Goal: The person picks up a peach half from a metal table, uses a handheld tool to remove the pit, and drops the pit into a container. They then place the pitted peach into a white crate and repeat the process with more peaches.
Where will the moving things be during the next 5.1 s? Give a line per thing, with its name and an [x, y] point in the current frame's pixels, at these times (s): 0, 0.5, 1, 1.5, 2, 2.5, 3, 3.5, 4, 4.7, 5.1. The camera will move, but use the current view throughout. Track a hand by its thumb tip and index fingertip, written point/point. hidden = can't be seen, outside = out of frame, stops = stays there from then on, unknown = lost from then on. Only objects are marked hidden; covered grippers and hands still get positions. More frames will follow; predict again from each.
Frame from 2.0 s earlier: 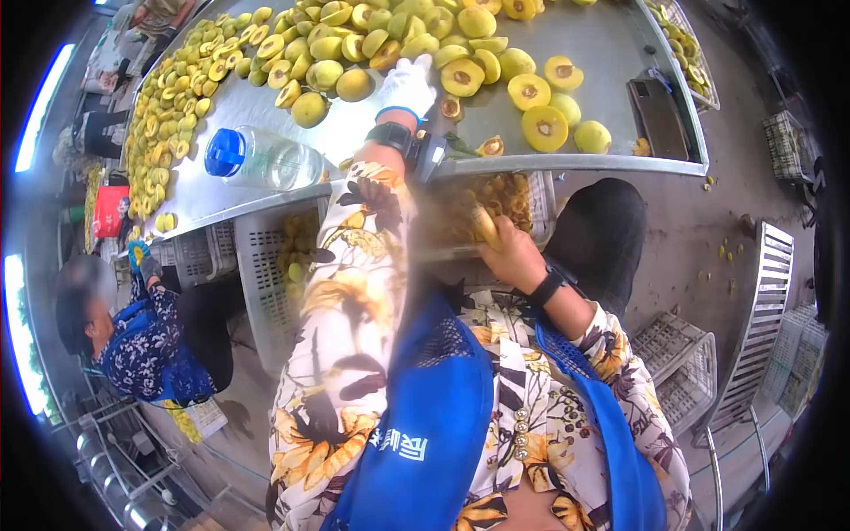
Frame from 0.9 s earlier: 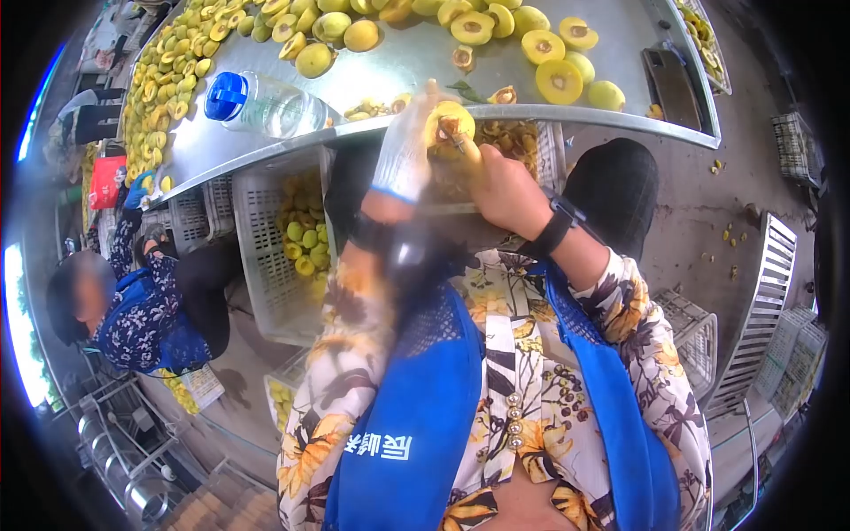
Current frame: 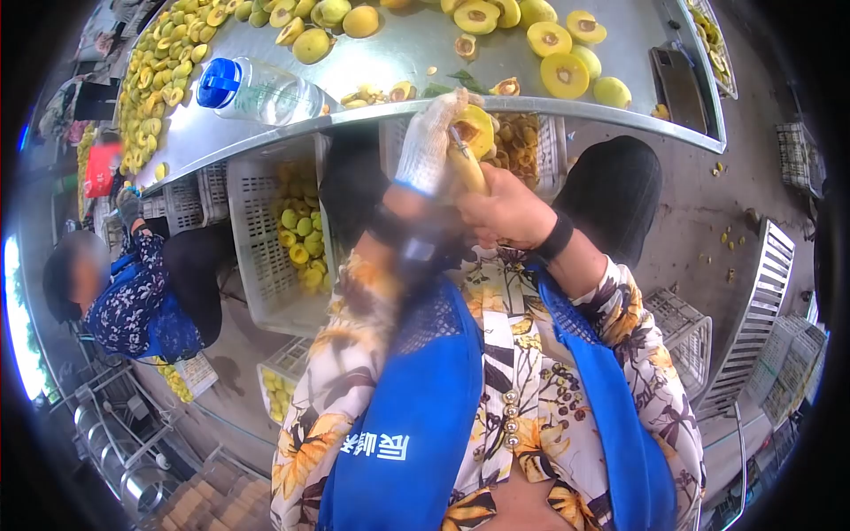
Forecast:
wooden-handled pitting tool: [466, 162] [443, 178] [476, 132] [506, 93] stops
yellow peach half: [473, 130] [292, 175] hidden hidden hidden hidden hidden hidden hidden hidden hidden
dark smartphone: [679, 90] [679, 90] [679, 90] [679, 90] [679, 90] [679, 90] [679, 90] [679, 90] [679, 90] [670, 52] [669, 71]
left hand: [461, 97]/[475, 101] [262, 158]/[285, 155] [285, 261]/[266, 263] [415, 128]/[413, 103] [422, 106]/[424, 90] [425, 95]/[427, 82] [450, 94]/[443, 58] [458, 12]/[417, 6] outside [517, 89]/[486, 73] [503, 100]/[477, 92]
right hand: [462, 206]/[457, 196] [432, 196]/[447, 175] [499, 89]/[509, 96] [696, 93]/[714, 98] [714, 101]/[717, 111] [713, 101]/[715, 111] [707, 98]/[711, 112] [784, 131]/[781, 138] unknown

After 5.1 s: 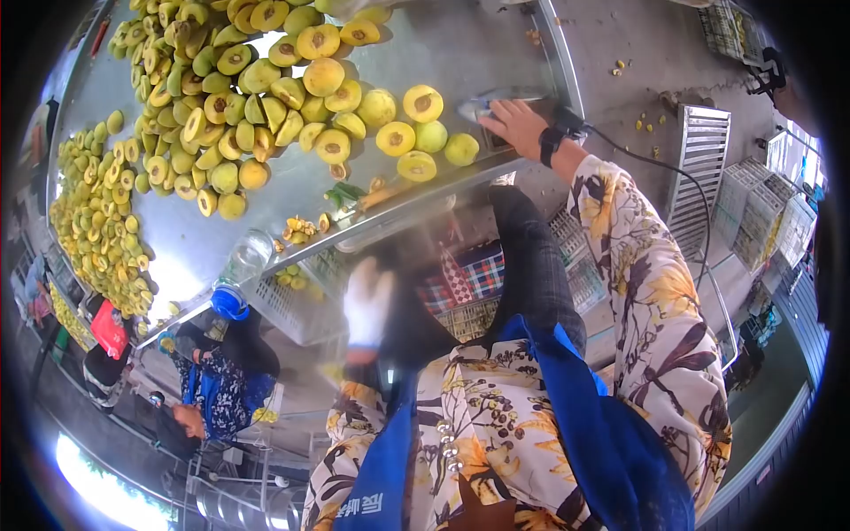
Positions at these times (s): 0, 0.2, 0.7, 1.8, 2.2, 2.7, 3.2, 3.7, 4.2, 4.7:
white plastic crate: outside outside outside outside [135, 43] outside hidden hidden hidden hidden
dark smartphone: [511, 122] [506, 125] [497, 128] [480, 214] hidden hidden hidden hidden hidden hidden
left hand: [385, 278]/[369, 262] [381, 280]/[366, 264] [368, 277]/[351, 262] [178, 71]/[131, 45] [90, 245]/[79, 234] unknown
right hand: [510, 134]/[485, 107] [510, 140]/[485, 120] [499, 139]/[479, 115] outside outside outside unknown

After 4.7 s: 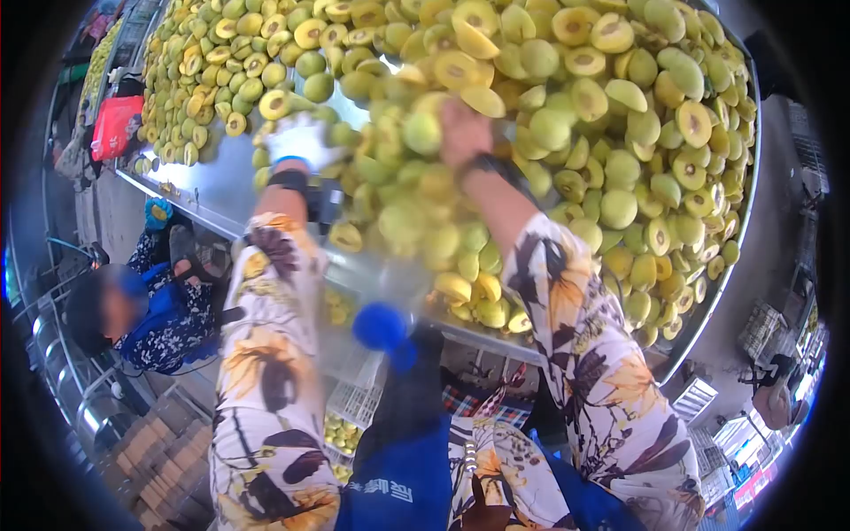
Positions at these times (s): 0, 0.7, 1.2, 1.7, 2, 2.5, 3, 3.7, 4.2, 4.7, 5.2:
wooden-handled pitting tool: [555, 341] [555, 341] [555, 341] [555, 341] [555, 341] [554, 338] hidden hidden [529, 343] [547, 369] [560, 355]
yellow-green peach half: hidden [496, 310] [496, 310] [496, 310] [496, 310] [496, 310] hidden hidden [486, 366] [526, 386] [528, 371]
stool with plaid woven seat: [481, 401] [488, 420] [501, 414] hidden hidden hidden hidden hidden hidden hidden hidden
left hand: [339, 148]/[322, 118] [519, 413]/[516, 403] [499, 404]/[495, 401] [507, 373]/[504, 369] [512, 394]/[510, 385] [479, 419]/[476, 412] [535, 327]/[532, 316] [526, 352]/[528, 341] [484, 385]/[502, 384] [523, 402]/[534, 396] [524, 384]/[537, 374]
right hand: [439, 116]/[447, 100] [514, 407]/[512, 406] [501, 416]/[497, 405] [511, 379]/[505, 370] [507, 378]/[499, 371] [557, 372]/[563, 364] [553, 341]/[566, 328] [565, 358]/[554, 346] [528, 381]/[519, 373] [537, 404]/[539, 388] [549, 392]/[553, 378]

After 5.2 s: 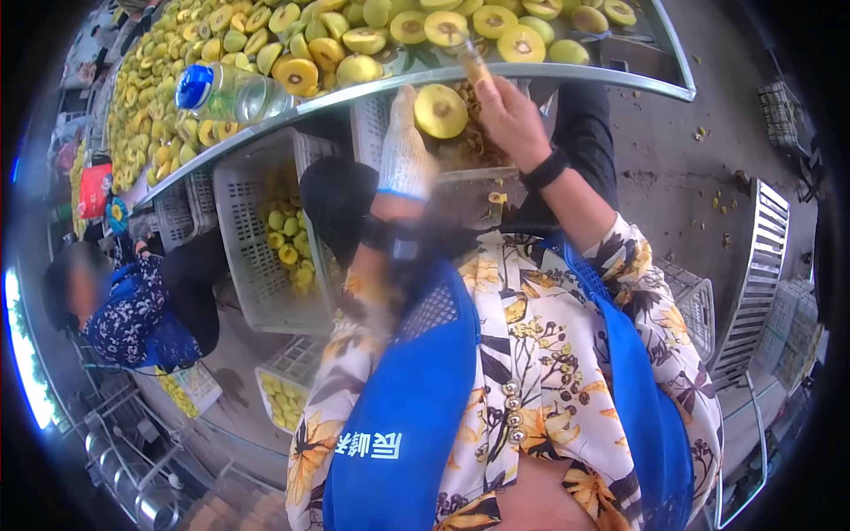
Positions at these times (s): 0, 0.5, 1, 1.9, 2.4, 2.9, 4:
wooden-handled pitting tool: [477, 72] [459, 138] [460, 145] [451, 137] [455, 141] [444, 153] [441, 157]
yellow-green peach half: [441, 110] [431, 115] [432, 115] [428, 108] [432, 106] [424, 128] [429, 128]
left hand: [402, 84]/[438, 87] [401, 100]/[413, 92] [409, 103]/[413, 89] [393, 87]/[408, 87] [405, 91]/[414, 88] [392, 92]/[411, 97] [400, 91]/[422, 103]
right hand: [472, 90]/[477, 89] [454, 159]/[471, 147] [456, 169]/[471, 157] [451, 164]/[463, 154] [456, 169]/[467, 161] [443, 173]/[453, 163] [432, 184]/[439, 182]

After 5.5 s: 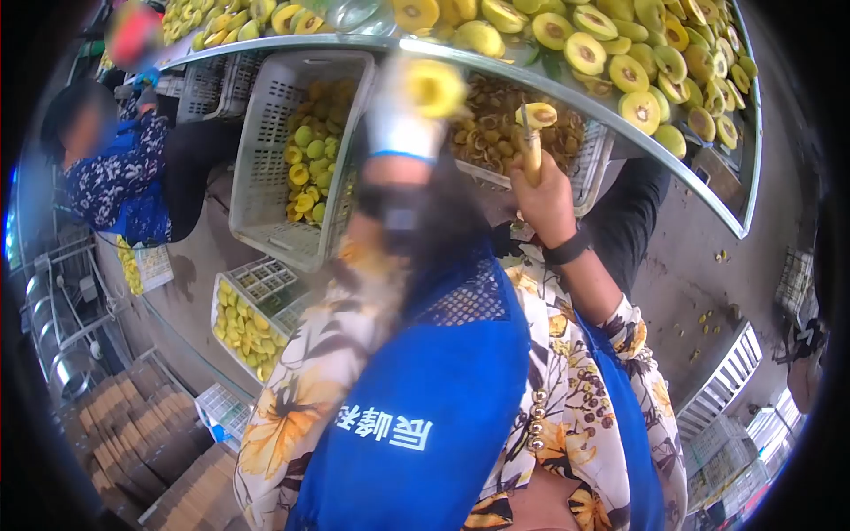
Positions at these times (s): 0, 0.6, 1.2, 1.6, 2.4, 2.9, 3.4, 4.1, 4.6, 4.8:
wooden-handled pitting tool: [531, 149] [543, 162] [547, 105] [548, 109] [531, 118] [522, 121] [530, 131] [514, 140] [527, 139] [517, 157]
pale yellow peach half: [478, 40] [489, 51] [503, 68] [528, 81] [521, 93] [521, 97] [532, 100] [516, 114] [361, 94] hidden
left hand: [399, 54]/[416, 58] [522, 45]/[489, 23] [479, 26]/[505, 26] [526, 55]/[534, 41] [508, 41]/[547, 76] [516, 53]/[534, 70] [540, 55]/[545, 78] [502, 67]/[509, 86] [324, 71]/[363, 74] [328, 64]/[293, 55]
right hand: [512, 168]/[520, 164] [525, 176]/[531, 177] [537, 131]/[555, 124] [538, 141]/[557, 139] [525, 154]/[538, 150] [515, 153]/[522, 147] [513, 161]/[515, 160] [501, 175]/[501, 171] [508, 168]/[509, 162] [506, 175]/[514, 180]

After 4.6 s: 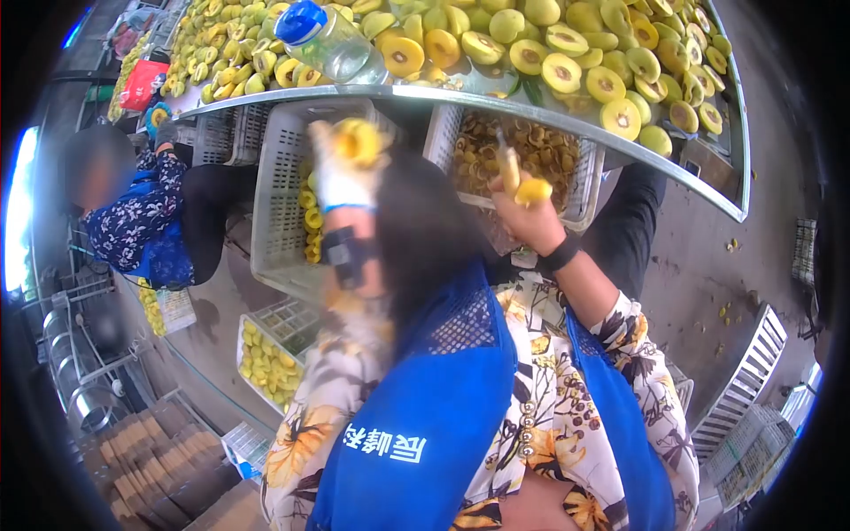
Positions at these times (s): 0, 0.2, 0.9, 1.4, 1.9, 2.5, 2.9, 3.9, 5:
wooden-handled pitting tool: [509, 167] [508, 185] [534, 128] [545, 132] [525, 152] [512, 161] [497, 172] [525, 169] [540, 153]
orange-yellow peach half: [401, 56] [401, 56] [462, 61] [505, 120] [521, 124] [507, 128] [502, 140] hidden hidden
orange-yellow peach half: [441, 49] [441, 49] [441, 49] [441, 49] [441, 49] [441, 49] [441, 49] [441, 49] [500, 146]
left hand: [317, 126]/[353, 125] [320, 120]/[288, 114] [465, 60]/[452, 44] [474, 98]/[498, 99] [497, 110]/[508, 101] [489, 108]/[495, 103] [484, 106]/[494, 109] [444, 55]/[412, 28] [476, 117]/[498, 119]
right hand: [493, 198]/[495, 192] [499, 204]/[509, 207] [506, 148]/[544, 98] [527, 144]/[550, 134] [526, 190]/[539, 180] [503, 190]/[508, 185] [493, 200]/[499, 189] [514, 192]/[520, 188] [523, 171]/[541, 157]

